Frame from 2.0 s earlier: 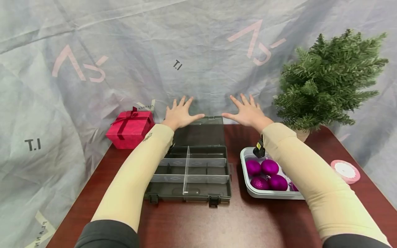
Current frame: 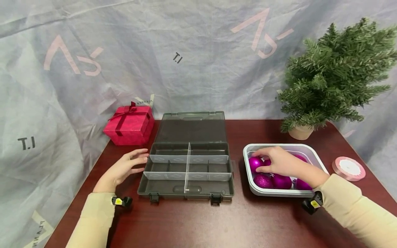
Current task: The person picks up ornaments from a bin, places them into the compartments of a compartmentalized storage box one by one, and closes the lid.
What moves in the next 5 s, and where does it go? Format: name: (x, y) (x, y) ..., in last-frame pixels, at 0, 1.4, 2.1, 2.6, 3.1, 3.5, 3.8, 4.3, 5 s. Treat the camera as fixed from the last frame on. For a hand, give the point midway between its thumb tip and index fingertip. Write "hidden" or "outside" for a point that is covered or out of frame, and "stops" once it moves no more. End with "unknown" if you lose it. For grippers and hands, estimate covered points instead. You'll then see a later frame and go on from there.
smooth magenta ball ornament: (256, 164) (252, 149) (196, 140) (180, 142) (180, 146) (181, 150) stops
right hand: (256, 163) (255, 149) (199, 140) (181, 141) (180, 146) (182, 149) (182, 150) (185, 141) (228, 137)

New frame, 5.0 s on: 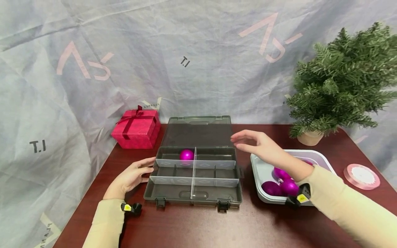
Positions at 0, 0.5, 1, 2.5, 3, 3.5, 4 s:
glittery magenta ball ornament: (271, 188) (271, 188) (271, 188) (245, 151) (220, 149) (210, 152) (207, 155)
right hand: (235, 142) (264, 170) (269, 187) (245, 149) (219, 148) (211, 150) (206, 154)

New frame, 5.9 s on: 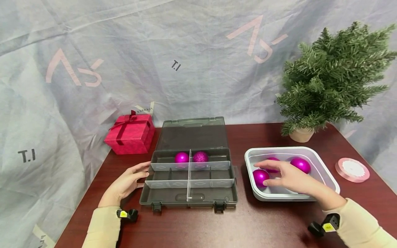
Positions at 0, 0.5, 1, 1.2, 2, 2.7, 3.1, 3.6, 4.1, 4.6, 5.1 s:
smooth magenta ball ornament: (261, 178) (260, 178) (260, 170) (259, 160) (210, 147) (172, 160) (162, 164) (159, 170) (158, 174) stops
right hand: (260, 174) (261, 178) (262, 169) (261, 159) (214, 145) (174, 158) (162, 161) (158, 168) (160, 172) (165, 159) (200, 145)

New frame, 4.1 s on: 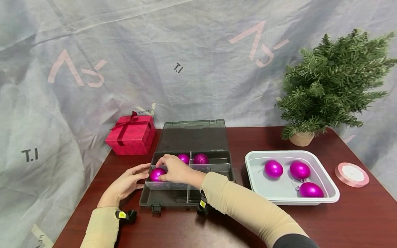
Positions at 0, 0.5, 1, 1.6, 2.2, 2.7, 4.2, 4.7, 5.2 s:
smooth magenta ball ornament: (274, 169) (274, 169) (274, 169) (274, 169) (274, 169) (273, 169) (242, 159) (219, 162) (199, 165)
right hand: (160, 173) (166, 160) (201, 147) (247, 143) (275, 158) (275, 168) (246, 158) (222, 161) (202, 166)

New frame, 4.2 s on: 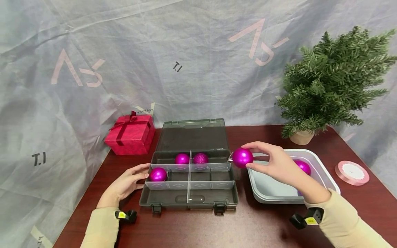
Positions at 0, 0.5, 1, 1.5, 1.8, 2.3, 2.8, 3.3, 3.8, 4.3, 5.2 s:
smooth magenta ball ornament: (243, 158) (219, 161) (199, 165) (182, 168) (178, 169) (179, 171) (180, 172) (179, 176) stops
right hand: (246, 157) (222, 161) (202, 165) (184, 168) (179, 169) (180, 169) (181, 171) (182, 170) (190, 164) (219, 151) (282, 147)

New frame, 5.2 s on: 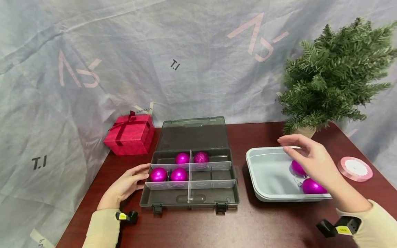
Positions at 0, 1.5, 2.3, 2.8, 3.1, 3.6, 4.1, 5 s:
smooth magenta ball ornament: (300, 167) (292, 165) (280, 160) (262, 156) (247, 156) (223, 160) (205, 167) (199, 174)
right hand: (283, 145) (294, 165) (281, 158) (264, 154) (249, 155) (225, 160) (207, 166) (205, 170)

